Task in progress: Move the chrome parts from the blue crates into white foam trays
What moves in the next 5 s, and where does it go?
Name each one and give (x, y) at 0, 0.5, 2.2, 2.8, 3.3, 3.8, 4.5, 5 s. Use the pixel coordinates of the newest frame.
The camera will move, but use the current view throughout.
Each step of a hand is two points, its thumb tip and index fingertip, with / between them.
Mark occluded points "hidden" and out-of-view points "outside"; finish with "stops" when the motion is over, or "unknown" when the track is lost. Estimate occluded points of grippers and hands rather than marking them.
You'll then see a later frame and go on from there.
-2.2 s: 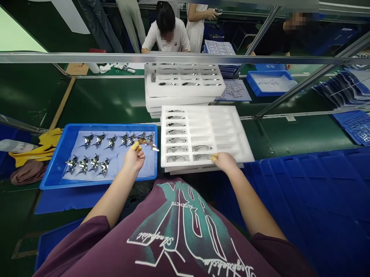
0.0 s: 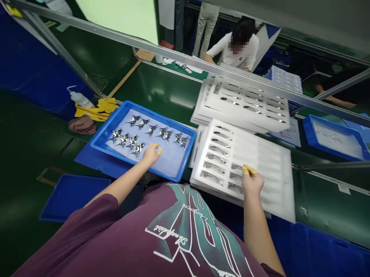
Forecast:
curved chrome part: (138, 149) (145, 149) (231, 154) (234, 156) (238, 158) (243, 159) stops
curved chrome part: (132, 142) (132, 142) hidden (217, 146) (250, 155) (239, 147) (237, 149) (244, 151)
left hand: (161, 152)/(160, 147) (153, 144)/(155, 143) unknown
right hand: (242, 167)/(241, 165) (169, 164)/(171, 163) (238, 159)/(238, 162) (243, 164)/(240, 163) (251, 155)/(248, 159) (244, 151)/(242, 152) (243, 151)/(241, 152) (209, 154)/(206, 153)

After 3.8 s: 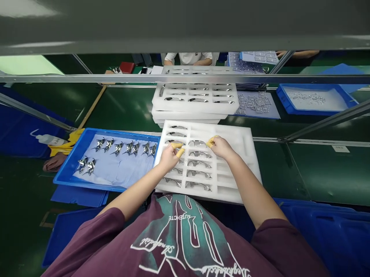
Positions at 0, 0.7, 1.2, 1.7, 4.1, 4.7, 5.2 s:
curved chrome part: (91, 165) (91, 165) hidden hidden (202, 135) stops
curved chrome part: (82, 163) (82, 163) (82, 163) hidden (68, 161) (44, 178) (124, 141)
left hand: (183, 150)/(182, 146) (166, 166)/(168, 163) (101, 168)/(100, 165) (104, 163)/(108, 162) (51, 163)/(45, 167) (28, 183)/(19, 179) (117, 143)/(116, 141)
right hand: (208, 145)/(208, 147) (209, 145)/(208, 146) (164, 160)/(167, 159) (129, 171)/(134, 170) (209, 137)/(211, 138) stops

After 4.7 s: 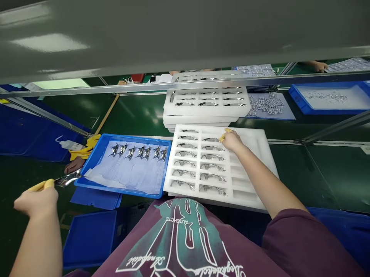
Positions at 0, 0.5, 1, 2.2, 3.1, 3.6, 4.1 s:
curved chrome part: (68, 179) (139, 145) (194, 148) (210, 133) stops
left hand: (56, 183)/(49, 180) (132, 146)/(132, 145) (182, 146)/(180, 147) (174, 173)/(168, 164) (175, 173)/(170, 164) (168, 165)/(170, 162) (160, 155)/(158, 156)
right hand: (220, 140)/(221, 141) (222, 141)/(220, 141) (202, 151)/(203, 151) (221, 134)/(218, 136) (219, 134)/(221, 132) (212, 142)/(221, 135) (206, 160)/(208, 156)

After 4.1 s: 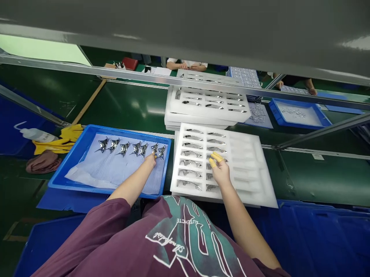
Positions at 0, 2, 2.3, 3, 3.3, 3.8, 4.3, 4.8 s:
curved chrome part: (154, 148) (250, 166) (244, 167) (234, 169) (232, 170) (234, 168) (244, 171) (244, 171)
curved chrome part: (161, 152) (160, 150) (157, 150) (149, 149) (171, 150) (231, 170) (252, 176) (241, 180)
right hand: (210, 159)/(209, 156) (259, 179)/(256, 177) (256, 175)/(253, 175) (246, 171)/(244, 172) (245, 173)/(244, 173) (243, 170)/(243, 169) (251, 184)/(244, 183) (241, 181)/(239, 181)

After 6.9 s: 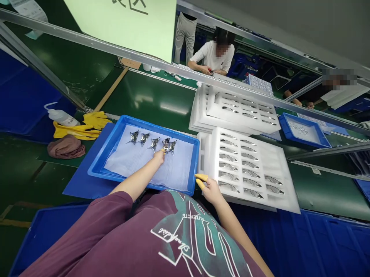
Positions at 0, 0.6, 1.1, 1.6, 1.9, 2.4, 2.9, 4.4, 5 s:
curved chrome part: (166, 144) (181, 169) (193, 188) (263, 197) (274, 194) (264, 192) (263, 193) (268, 193) (268, 193)
curved chrome part: (172, 146) (172, 146) (185, 147) (200, 149) (211, 150) (244, 168) (245, 175) (284, 177) (277, 180)
left hand: (167, 150)/(165, 151) (179, 173)/(176, 175) unknown
right hand: (196, 180)/(193, 177) (183, 178)/(184, 183) (200, 196)/(198, 198) (270, 200)/(266, 199) (281, 193)/(273, 193) (267, 196)/(262, 194) (267, 197)/(263, 197) (285, 186)/(278, 187) (278, 189)/(273, 190)

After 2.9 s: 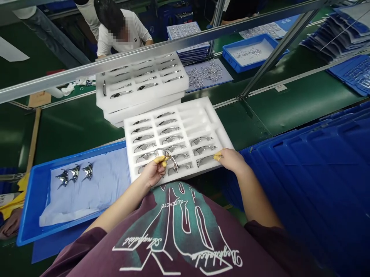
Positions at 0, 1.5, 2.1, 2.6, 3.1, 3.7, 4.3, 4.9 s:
curved chrome part: (169, 158) (210, 135) (220, 136) (220, 137) (219, 137) (220, 137) (219, 137) (221, 141)
left hand: (166, 158)/(164, 159) (184, 157)/(185, 157) (176, 160)/(176, 159) (178, 160)/(178, 160) (180, 161)/(179, 160) (178, 160)/(178, 160) (176, 159)/(177, 158) (169, 156)/(170, 156)
right hand: (216, 159)/(215, 160) (214, 144)/(213, 147) (224, 144)/(224, 146) (223, 145)/(224, 147) (222, 145)/(224, 146) (224, 145)/(225, 148) (223, 144)/(224, 146) (228, 141)/(226, 138)

